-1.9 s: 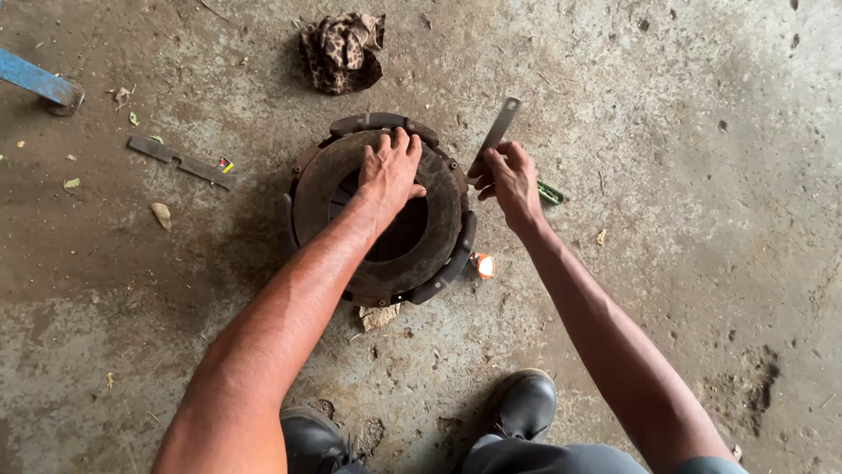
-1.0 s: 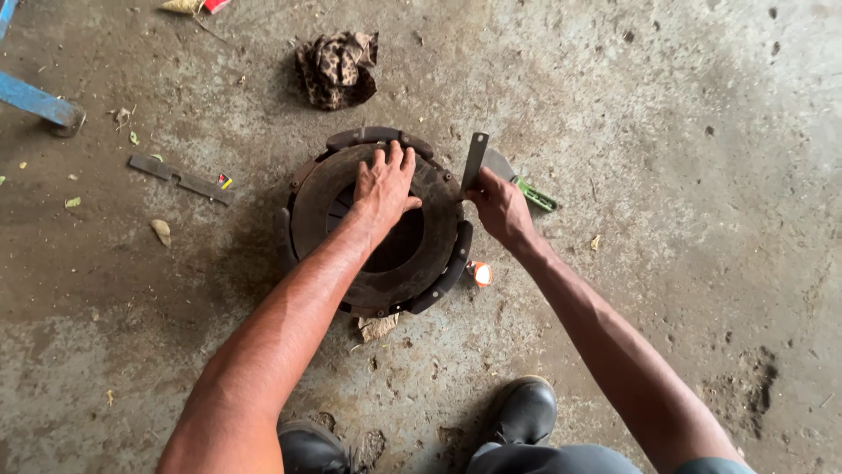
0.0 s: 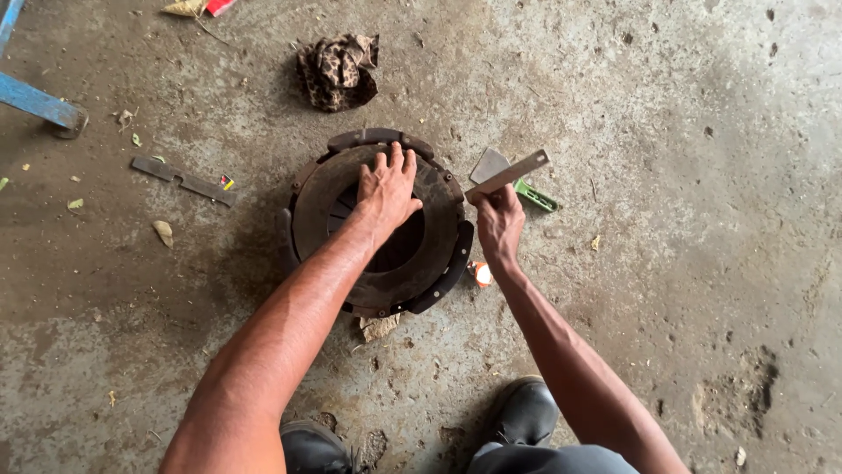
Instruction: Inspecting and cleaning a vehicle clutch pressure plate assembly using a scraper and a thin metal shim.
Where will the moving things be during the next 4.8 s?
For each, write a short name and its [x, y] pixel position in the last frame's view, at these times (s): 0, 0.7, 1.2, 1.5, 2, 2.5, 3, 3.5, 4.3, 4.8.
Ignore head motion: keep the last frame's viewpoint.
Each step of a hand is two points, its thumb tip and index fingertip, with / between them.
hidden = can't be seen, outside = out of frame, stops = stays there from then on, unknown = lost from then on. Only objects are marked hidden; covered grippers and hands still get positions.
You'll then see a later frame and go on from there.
thin metal shim with hole: [507, 176] [491, 173] [507, 170] [523, 175] [481, 240] [483, 241] [480, 223] [484, 229] [486, 162] [473, 163]
left hand: [419, 207]/[410, 148] [418, 208]/[409, 149] [418, 208]/[409, 149] [420, 207]/[411, 146] [416, 189]/[410, 148] [420, 171]/[429, 145] [421, 177]/[434, 152] [433, 177]/[444, 164] [433, 182]/[452, 160] [429, 180]/[452, 160]
right hand: [483, 195]/[482, 192] [472, 195]/[468, 190] [496, 182]/[485, 190] [496, 191]/[494, 188] [478, 219]/[469, 210] [470, 214]/[462, 206] [474, 206]/[461, 192] [476, 220]/[466, 214] [476, 185]/[474, 180] [471, 186]/[470, 179]

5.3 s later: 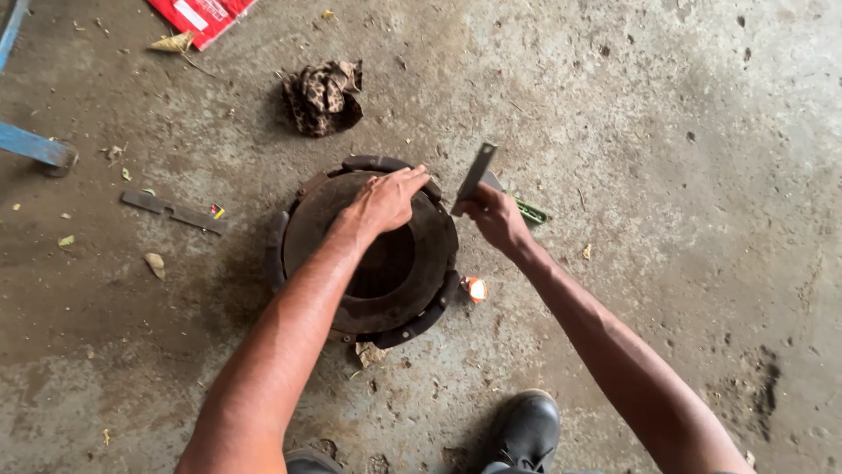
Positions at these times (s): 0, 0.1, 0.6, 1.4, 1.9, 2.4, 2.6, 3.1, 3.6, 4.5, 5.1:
thin metal shim with hole: [474, 178] [459, 181] [447, 186] [437, 197] [449, 179] [469, 206] [451, 206] [467, 205] [448, 198] [485, 212] [454, 189]
right hand: [463, 203]/[459, 202] [455, 207]/[450, 204] [447, 208]/[449, 202] [439, 212]/[446, 208] [444, 202]/[446, 206] [451, 218]/[447, 224] [437, 213]/[445, 214] [450, 212]/[446, 224] [434, 206]/[444, 219] [460, 218]/[459, 222] [443, 194]/[450, 199]

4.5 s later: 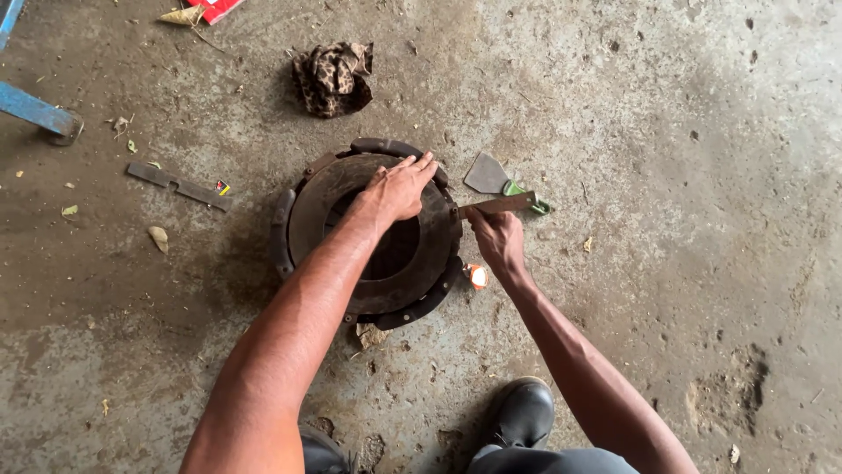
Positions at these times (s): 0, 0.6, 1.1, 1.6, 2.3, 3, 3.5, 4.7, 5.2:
thin metal shim with hole: [497, 205] [467, 181] [495, 205] [477, 192] [485, 179] [467, 196] [464, 196] [477, 229] [473, 227]
right hand: [472, 210]/[470, 214] [457, 185]/[462, 190] [470, 217]/[471, 216] [464, 203]/[460, 199] [471, 194]/[469, 193] [459, 203]/[456, 202] [456, 200]/[452, 198] [478, 232]/[458, 203] [476, 222]/[456, 199]

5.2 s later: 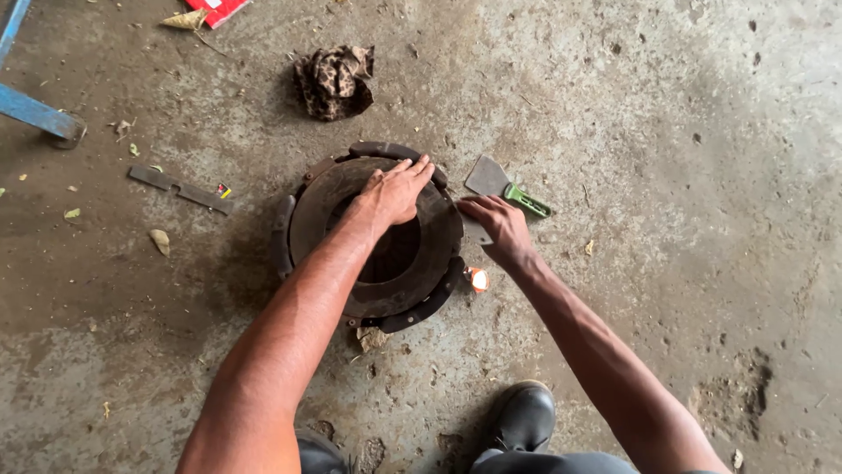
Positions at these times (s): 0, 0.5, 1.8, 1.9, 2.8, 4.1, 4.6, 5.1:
round clutch pressure plate: [370, 236] [367, 234] [367, 230] [367, 230] [370, 232] [373, 213] [372, 217] [373, 220]
thin metal shim with hole: [474, 229] [487, 185] [459, 185] [458, 187] [501, 232] [465, 243] [469, 237] [464, 223]
left hand: [403, 197]/[431, 165] [399, 198]/[431, 165] [405, 197]/[428, 161] [403, 195]/[425, 162] [425, 253]/[412, 254] [418, 217]/[413, 222] [421, 203]/[417, 204] [428, 215]/[430, 184]
right hand: [477, 224]/[456, 201] [469, 196]/[465, 195] [455, 209]/[449, 210] [453, 215]/[447, 216] [483, 242]/[476, 235] [454, 253]/[455, 229] [479, 243]/[462, 223] [462, 225]/[457, 218]

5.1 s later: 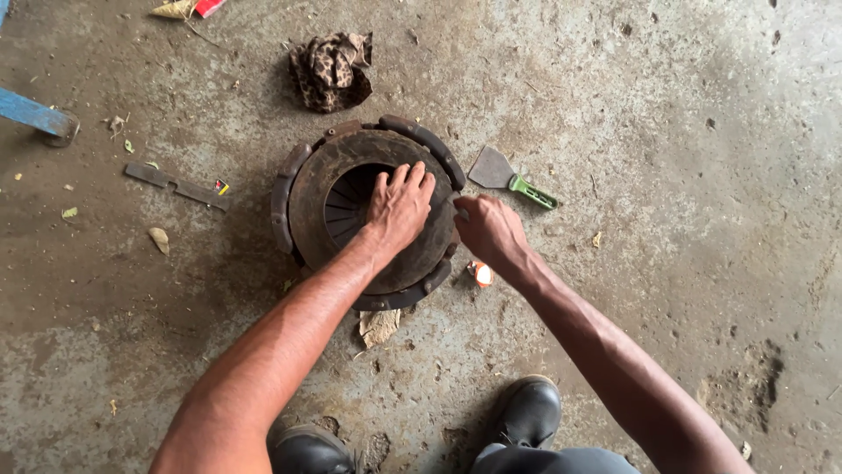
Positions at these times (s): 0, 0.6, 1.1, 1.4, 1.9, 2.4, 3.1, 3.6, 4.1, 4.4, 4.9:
round clutch pressure plate: [370, 212] [369, 214] [368, 215] [367, 217] [371, 219] [373, 230] [378, 235] [375, 230] [381, 221] stops
thin metal shim with hole: [462, 213] [459, 201] [455, 190] [452, 190] [437, 167] [425, 170] [411, 159] [417, 160] [430, 176] [489, 220] [473, 249]
left hand: [425, 206]/[427, 175] [429, 214]/[407, 151] [428, 213]/[407, 151] [427, 216]/[407, 152] [411, 205]/[406, 153] [363, 185]/[345, 133] [368, 191]/[352, 134] [363, 186]/[349, 130] [372, 176]/[356, 123] [370, 173]/[352, 124] [324, 203]/[304, 197]
right hand: [460, 216]/[455, 209] [461, 208]/[451, 198] [457, 196]/[447, 190] [452, 193]/[445, 193] [437, 173]/[428, 169] [434, 165]/[422, 166] [417, 163]/[404, 162] [424, 166]/[413, 160] [425, 189]/[418, 180] [476, 217]/[473, 200] [462, 250]/[461, 227]

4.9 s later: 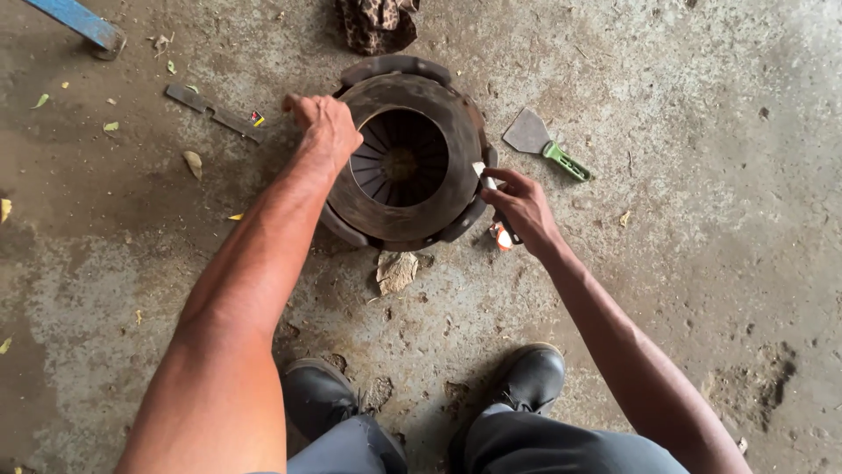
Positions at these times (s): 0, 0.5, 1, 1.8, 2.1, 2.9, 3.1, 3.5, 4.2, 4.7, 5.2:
thin metal shim with hole: [493, 194] [468, 216] [420, 233] [472, 201] [486, 192] [490, 194] [457, 188] [455, 211] [455, 223] [464, 249] [464, 249]
left hand: [347, 134]/[327, 127] [357, 177]/[316, 170] [369, 178]/[340, 165] [417, 193]/[410, 190] [434, 199]/[425, 196] [418, 203]/[415, 200] [427, 197]/[423, 187] [427, 191]/[432, 190] [430, 192]/[433, 192] [461, 211]/[459, 202] [437, 183]/[436, 181]
right hand: [483, 192]/[484, 171] [459, 215]/[461, 189] [428, 239]/[425, 210] [481, 218]/[485, 195] [502, 200]/[499, 185] [512, 182]/[480, 183] [483, 188]/[469, 177] [453, 204]/[448, 197] [452, 222]/[445, 214] [530, 177]/[529, 166] [551, 194]/[555, 169]

